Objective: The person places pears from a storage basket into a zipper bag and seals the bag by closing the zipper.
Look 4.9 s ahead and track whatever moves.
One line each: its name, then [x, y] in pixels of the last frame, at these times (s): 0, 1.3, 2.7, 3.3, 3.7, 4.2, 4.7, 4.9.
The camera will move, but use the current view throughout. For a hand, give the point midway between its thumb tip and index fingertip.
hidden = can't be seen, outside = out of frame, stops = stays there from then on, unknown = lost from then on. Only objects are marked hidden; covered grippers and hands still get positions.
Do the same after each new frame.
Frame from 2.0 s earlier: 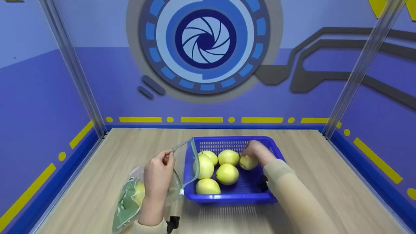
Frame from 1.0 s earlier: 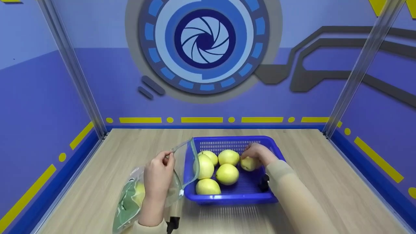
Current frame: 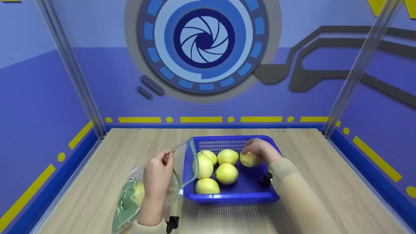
yellow pear: [250, 158] [238, 150] [207, 156] [190, 163] [184, 168] [169, 193] stops
right hand: [245, 153] [234, 146] [204, 153] [186, 161] [178, 165] [180, 164] [184, 162] [188, 158]

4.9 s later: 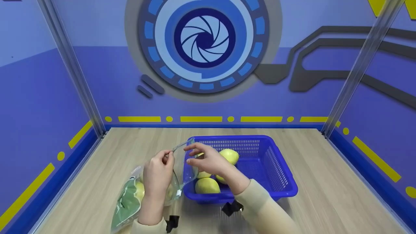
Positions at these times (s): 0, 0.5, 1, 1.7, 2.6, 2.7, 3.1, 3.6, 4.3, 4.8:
yellow pear: [224, 175] [224, 175] [224, 175] [224, 175] [227, 173] [227, 174] [229, 179] [231, 176] [231, 172] [229, 167]
right hand: [188, 157] [198, 152] [206, 150] [217, 156] [222, 174] [222, 176] [225, 184] [226, 183] [227, 177] [225, 172]

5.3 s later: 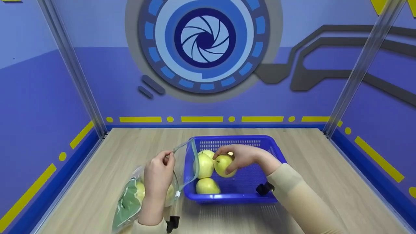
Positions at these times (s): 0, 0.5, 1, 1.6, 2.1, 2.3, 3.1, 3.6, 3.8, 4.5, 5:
yellow pear: [226, 166] [218, 161] [208, 160] [195, 163] [186, 167] [185, 168] [176, 170] stops
right hand: [222, 169] [216, 163] [205, 161] [191, 165] [182, 170] [181, 171] [182, 167] [187, 164] [189, 163] [196, 160] [200, 158]

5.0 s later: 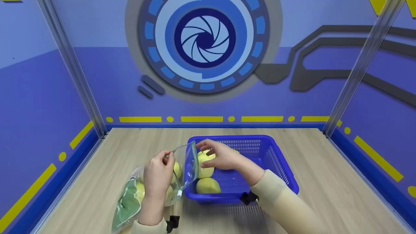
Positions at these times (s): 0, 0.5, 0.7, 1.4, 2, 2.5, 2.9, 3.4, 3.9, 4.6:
yellow pear: [205, 166] [205, 166] [205, 166] [204, 165] [204, 165] [203, 164] [203, 161] [206, 157] stops
right hand: [200, 158] [204, 153] [205, 153] [202, 163] [201, 168] [202, 168] [203, 165] [206, 159] stops

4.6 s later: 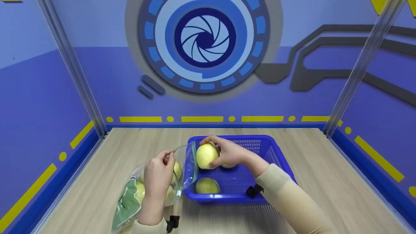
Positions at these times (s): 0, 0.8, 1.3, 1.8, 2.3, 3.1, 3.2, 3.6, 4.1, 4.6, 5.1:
yellow pear: [207, 157] [198, 163] [189, 167] [183, 171] [173, 186] stops
right hand: [207, 158] [198, 164] [188, 168] [179, 174] [178, 173] [185, 167] [186, 166] [190, 164] [201, 163] [208, 168] [206, 177]

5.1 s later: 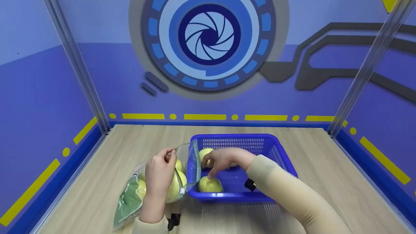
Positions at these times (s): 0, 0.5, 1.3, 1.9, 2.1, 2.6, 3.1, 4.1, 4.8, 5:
yellow pear: [211, 185] [210, 185] [214, 183] [215, 175] [214, 172] [209, 166] [197, 160] [178, 168] stops
right hand: [208, 175] [206, 183] [209, 185] [211, 178] [211, 175] [206, 168] [194, 159] [182, 157] [187, 157] [189, 155]

